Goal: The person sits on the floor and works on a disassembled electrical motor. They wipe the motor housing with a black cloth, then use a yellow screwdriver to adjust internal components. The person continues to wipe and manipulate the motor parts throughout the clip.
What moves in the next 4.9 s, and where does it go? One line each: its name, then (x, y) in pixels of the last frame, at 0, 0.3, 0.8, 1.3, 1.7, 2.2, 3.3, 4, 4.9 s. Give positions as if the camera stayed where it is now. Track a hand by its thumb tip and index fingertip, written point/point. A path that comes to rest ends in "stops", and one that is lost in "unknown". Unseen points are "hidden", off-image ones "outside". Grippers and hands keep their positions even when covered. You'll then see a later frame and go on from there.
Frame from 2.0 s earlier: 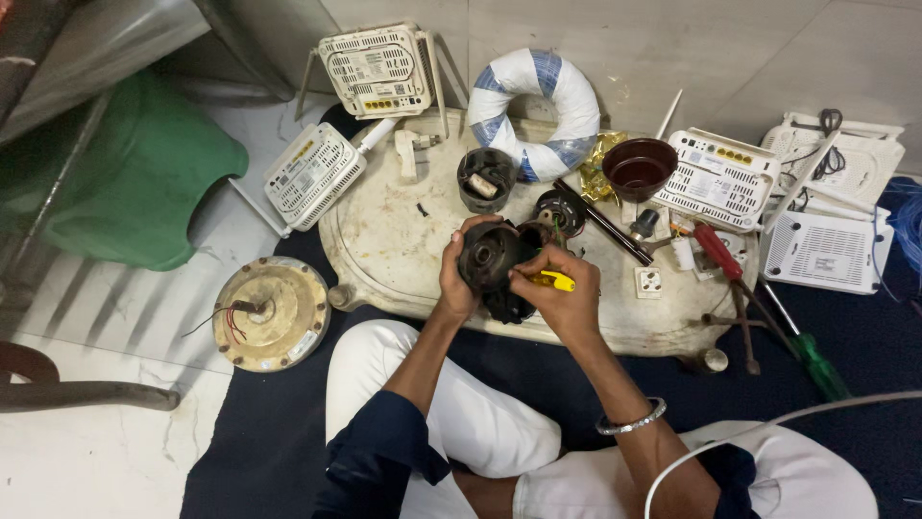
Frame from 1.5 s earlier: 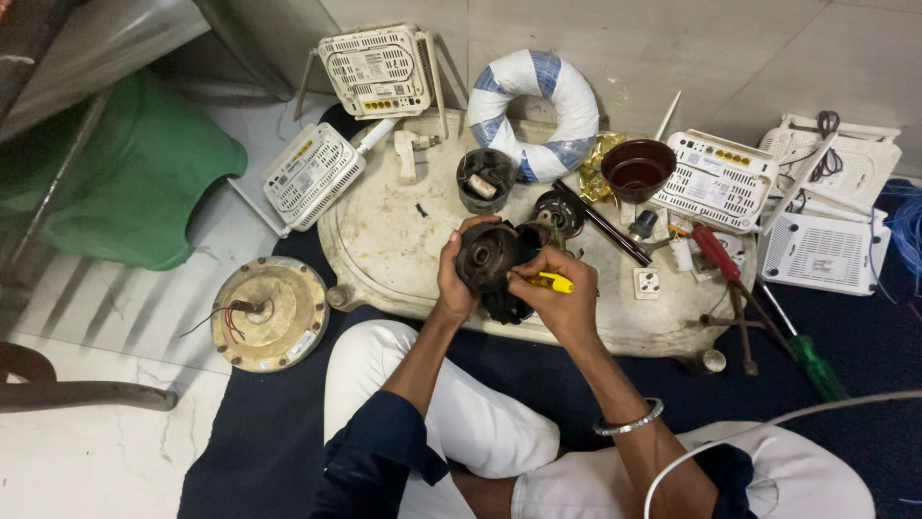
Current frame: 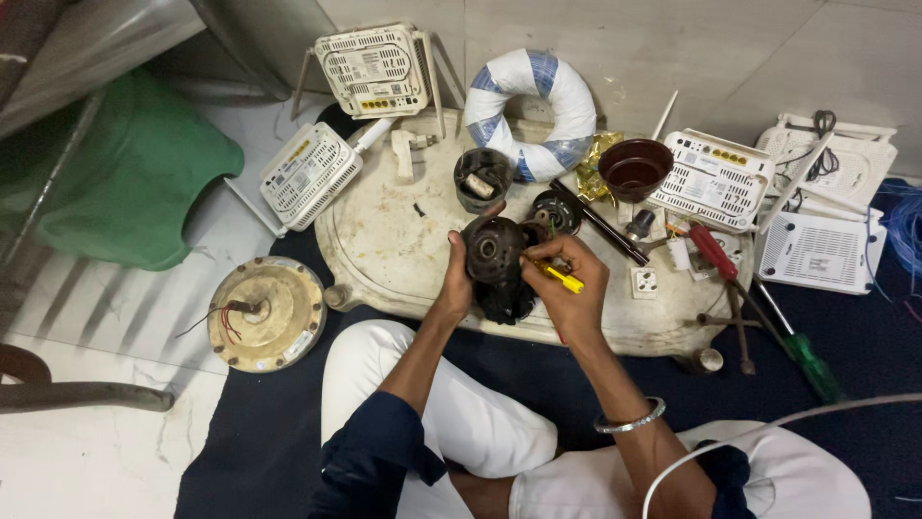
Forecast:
right hand: (525, 263)/(531, 257) (520, 271)/(531, 263) (518, 275)/(526, 270) (517, 272)/(528, 266) (517, 271)/(534, 271) (520, 271)/(532, 264) (514, 282)/(523, 276) stops

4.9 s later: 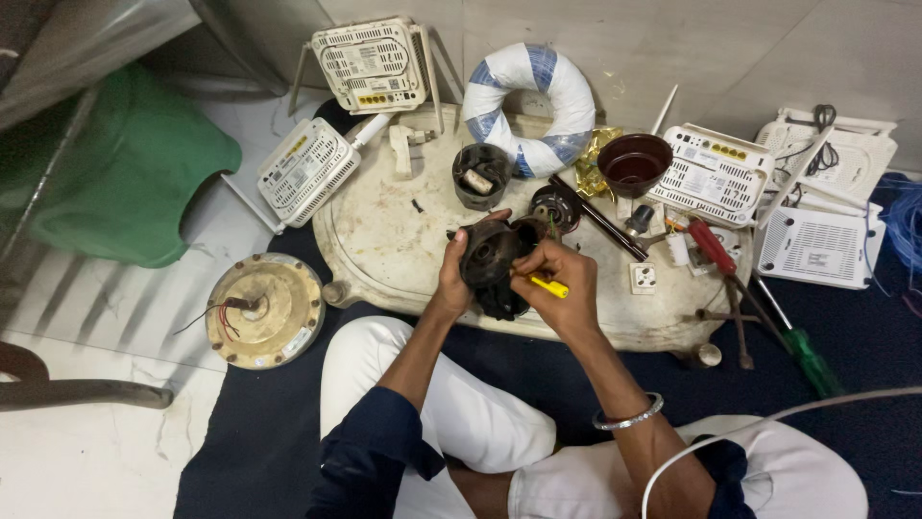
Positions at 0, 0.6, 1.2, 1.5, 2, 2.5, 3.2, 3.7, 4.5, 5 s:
left hand: (460, 229)/(505, 215) (462, 229)/(506, 215) (459, 227)/(506, 215) (457, 226)/(503, 213) (458, 224)/(505, 214) (456, 225)/(503, 214) (459, 224)/(506, 216) (451, 224)/(495, 209) (450, 231)/(490, 199) (454, 222)/(485, 197)

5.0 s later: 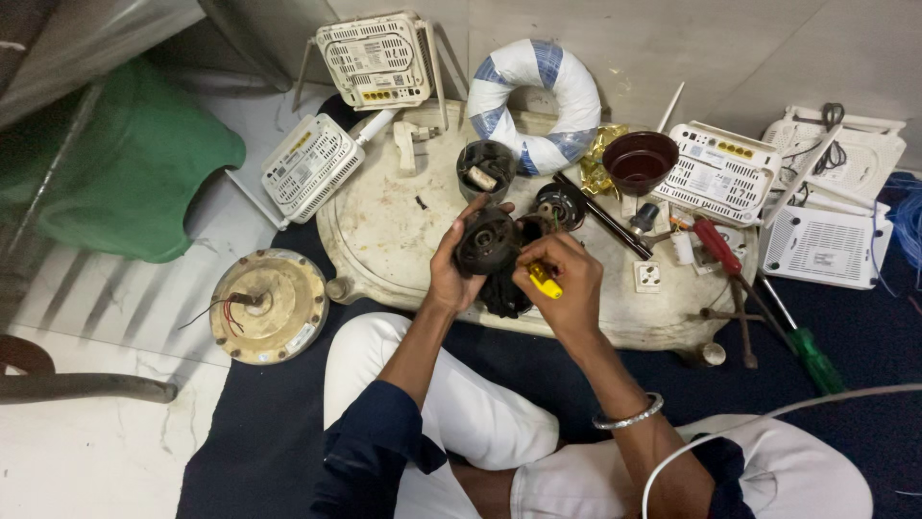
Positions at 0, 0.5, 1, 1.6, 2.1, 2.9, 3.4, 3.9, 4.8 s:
left hand: (457, 219)/(488, 195) (456, 225)/(479, 188) (464, 225)/(480, 189) (466, 227)/(477, 187) (466, 227)/(479, 188) (452, 220)/(475, 190) (452, 218)/(485, 194) (449, 217)/(500, 212) (453, 217)/(502, 213)

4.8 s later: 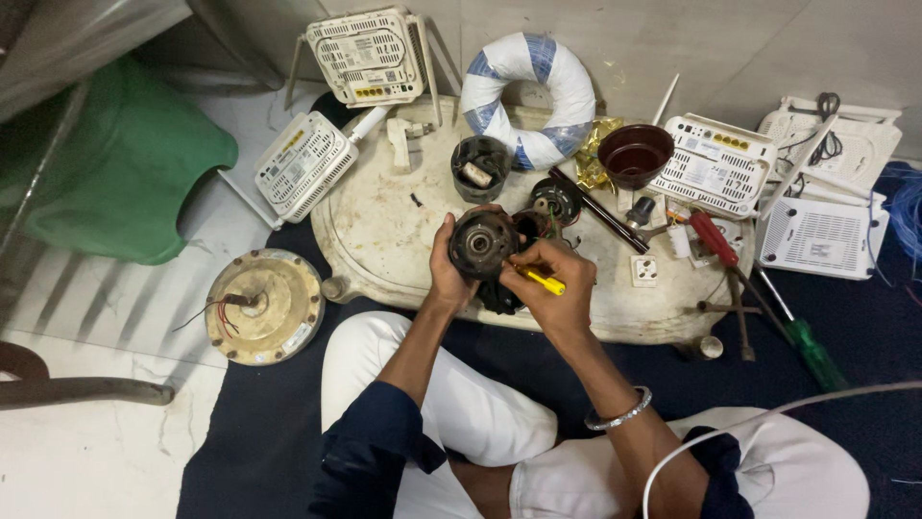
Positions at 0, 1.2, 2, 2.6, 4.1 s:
left hand: (446, 214)/(496, 208) (448, 214)/(499, 210) (447, 216)/(497, 210) (457, 215)/(509, 219) (458, 215)/(512, 220)

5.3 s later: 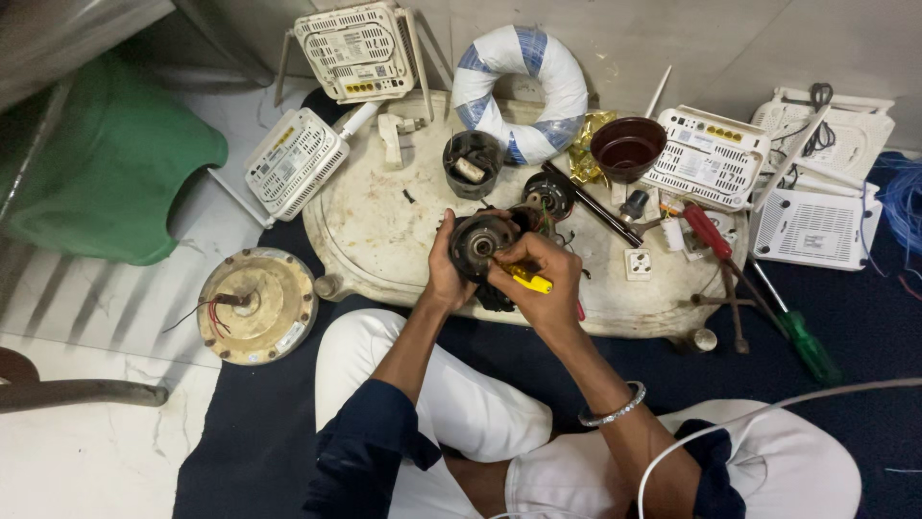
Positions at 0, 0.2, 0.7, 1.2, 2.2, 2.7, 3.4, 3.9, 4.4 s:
yellow screwdriver: (530, 281) (535, 279) (525, 284) (526, 285) (541, 272) (535, 277) (543, 272) stops
right hand: (492, 262)/(507, 259) (496, 259)/(514, 258) (493, 265)/(516, 262) (491, 269)/(518, 264) (501, 255)/(514, 247) (502, 258)/(517, 249) (515, 251)/(531, 251) stops

